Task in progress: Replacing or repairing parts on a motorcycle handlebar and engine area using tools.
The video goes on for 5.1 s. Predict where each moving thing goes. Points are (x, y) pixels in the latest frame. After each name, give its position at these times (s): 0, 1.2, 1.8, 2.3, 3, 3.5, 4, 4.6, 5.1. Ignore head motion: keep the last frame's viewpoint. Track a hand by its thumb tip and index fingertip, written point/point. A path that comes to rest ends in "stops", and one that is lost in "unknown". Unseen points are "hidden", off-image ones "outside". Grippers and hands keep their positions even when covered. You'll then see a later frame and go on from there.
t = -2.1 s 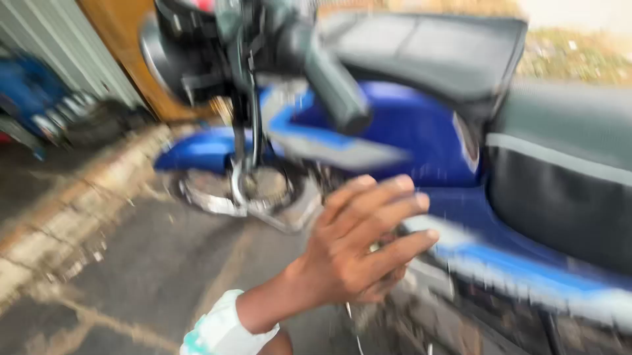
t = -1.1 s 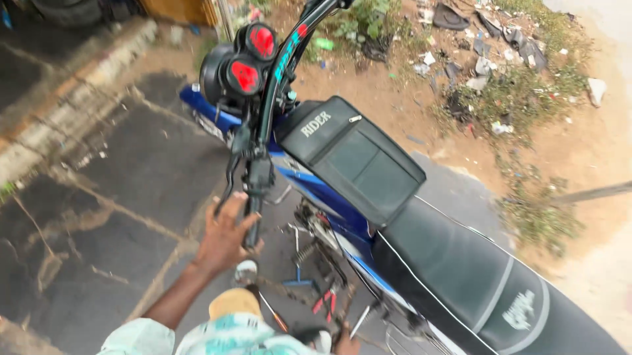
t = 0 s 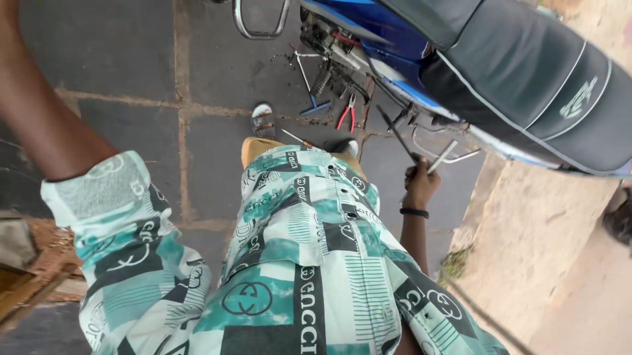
metal T-handle socket wrench: (413, 156) outside outside outside outside outside outside outside outside
left hand: (56, 5)/(44, 1) outside outside outside outside outside outside outside outside
right hand: (423, 155)/(412, 154) outside outside outside outside outside outside outside outside

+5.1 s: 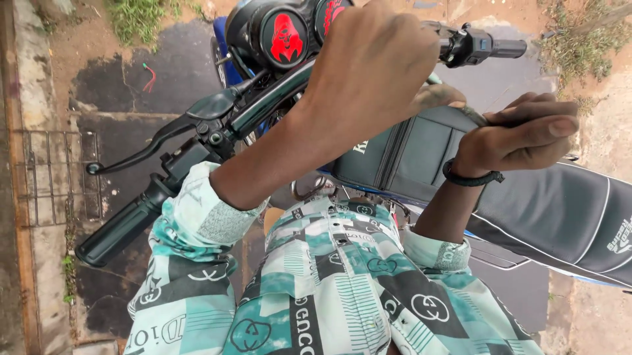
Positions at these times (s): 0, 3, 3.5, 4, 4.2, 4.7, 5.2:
metal T-handle socket wrench: (449, 99) hidden (409, 66) (415, 106) (377, 75) (412, 88) (393, 62)
right hand: (565, 133)/(518, 116) (373, 179)/(375, 176) (519, 80)/(540, 62) (325, 72)/(330, 55) (376, 98)/(385, 74) (419, 98)/(386, 93) (449, 64)/(413, 39)

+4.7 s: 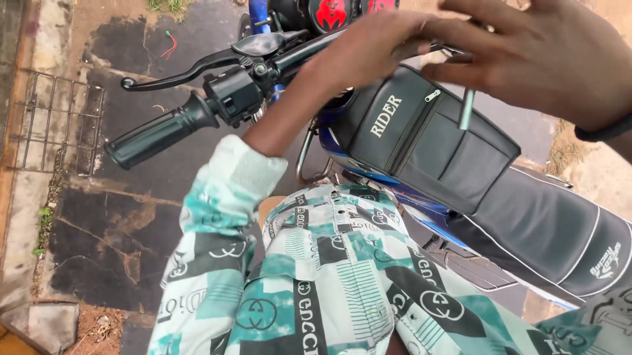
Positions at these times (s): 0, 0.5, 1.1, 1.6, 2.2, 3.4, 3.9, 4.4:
metal T-handle socket wrench: (456, 51) (437, 32) (461, 26) (480, 34) (468, 27) hidden (483, 48) (473, 50)
left hand: (418, 42)/(433, 18) (423, 31)/(432, 10) (429, 45)/(430, 33) (459, 53)/(464, 36) (450, 45)/(448, 32) unknown
right hand: (465, 55)/(433, 50) (491, 37)/(460, 11) (473, 37)/(486, 33) (515, 26)/(511, 31) (498, 22)/(502, 27) unknown

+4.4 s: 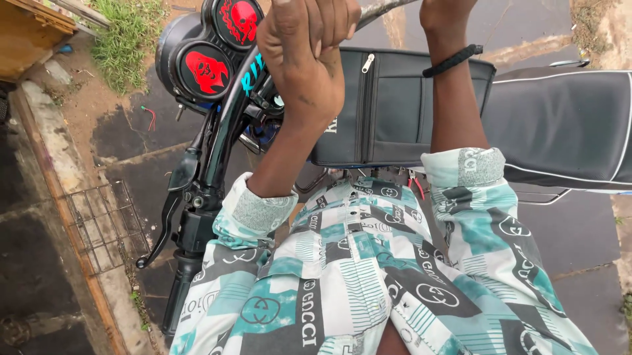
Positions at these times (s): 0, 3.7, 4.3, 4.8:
metal T-handle socket wrench: (367, 15) outside outside outside
left hand: (286, 6)/(309, 48) outside outside outside
right hand: (426, 10)/(428, 20) outside outside outside

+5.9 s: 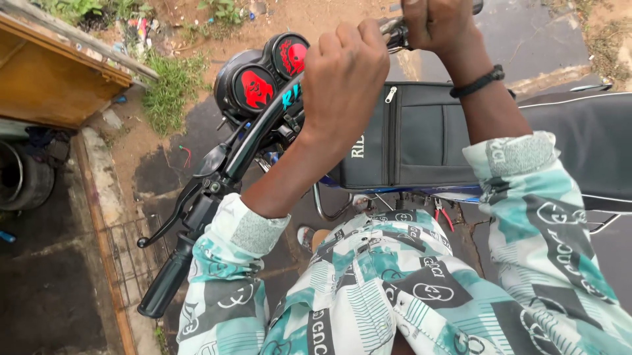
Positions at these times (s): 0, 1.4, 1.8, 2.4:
metal T-handle socket wrench: (390, 32) (367, 31) (361, 26) (387, 5)
left hand: (364, 34)/(358, 40) (376, 61)/(385, 68) (425, 84)/(429, 77) (414, 53)/(422, 4)
right hand: outside/(419, 10) (371, 12)/(361, 19) unknown

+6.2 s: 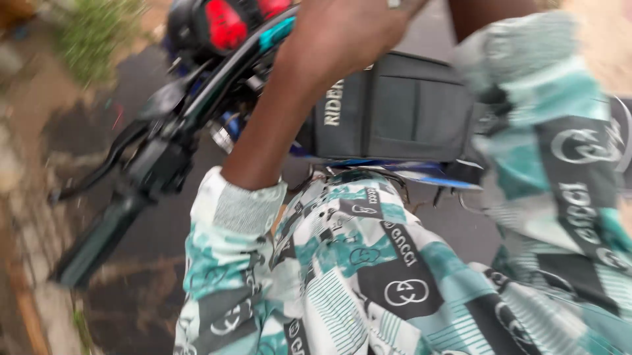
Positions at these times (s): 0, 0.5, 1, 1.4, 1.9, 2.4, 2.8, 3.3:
metal T-handle socket wrench: hidden hidden (445, 1) (407, 74) (366, 88) (367, 82) (425, 33) hidden
black motorcycle handlebar with RIDER sticker: (275, 35) (275, 35) (275, 35) (275, 35) (283, 44) (285, 43) (285, 37) (291, 31)

